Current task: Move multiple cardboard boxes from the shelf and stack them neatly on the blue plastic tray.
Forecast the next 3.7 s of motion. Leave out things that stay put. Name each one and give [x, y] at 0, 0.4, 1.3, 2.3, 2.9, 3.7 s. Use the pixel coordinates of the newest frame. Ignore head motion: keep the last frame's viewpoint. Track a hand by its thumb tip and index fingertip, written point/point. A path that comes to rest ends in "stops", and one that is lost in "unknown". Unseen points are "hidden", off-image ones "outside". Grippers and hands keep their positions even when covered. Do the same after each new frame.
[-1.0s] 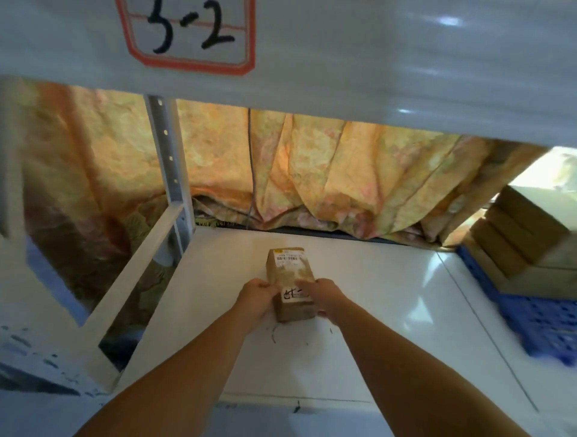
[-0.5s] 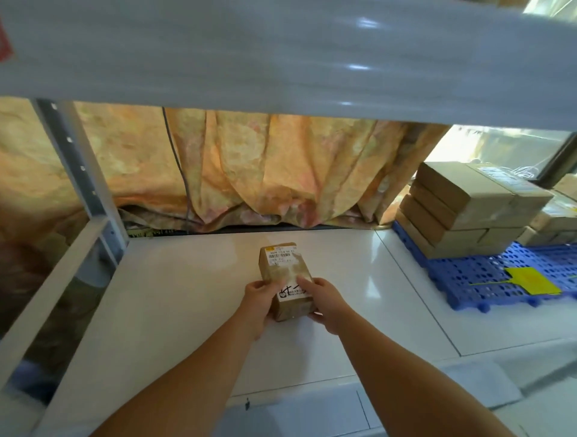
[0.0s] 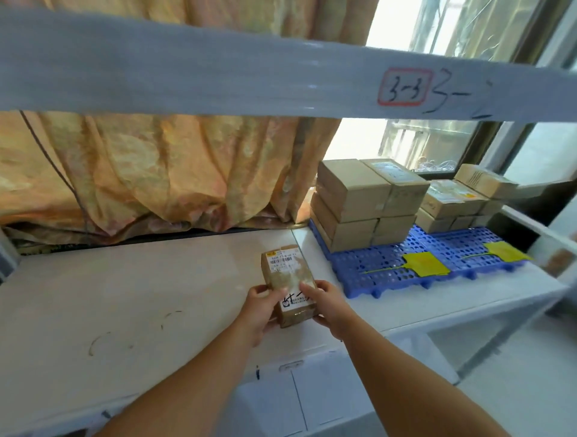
small cardboard box with white label and black handwriting: [288, 285] [372, 300] [474, 266] [487, 183] [473, 178] [475, 181]
left hand: [289, 287]/[275, 287] [370, 303]/[353, 298] [476, 278]/[452, 266] [492, 189]/[465, 185] [478, 178]/[456, 178] [472, 182]/[461, 181]
right hand: [300, 284]/[303, 285] [390, 303]/[388, 305] [504, 273]/[495, 277] [511, 184]/[490, 193] [515, 185]/[510, 175] [507, 191]/[497, 180]

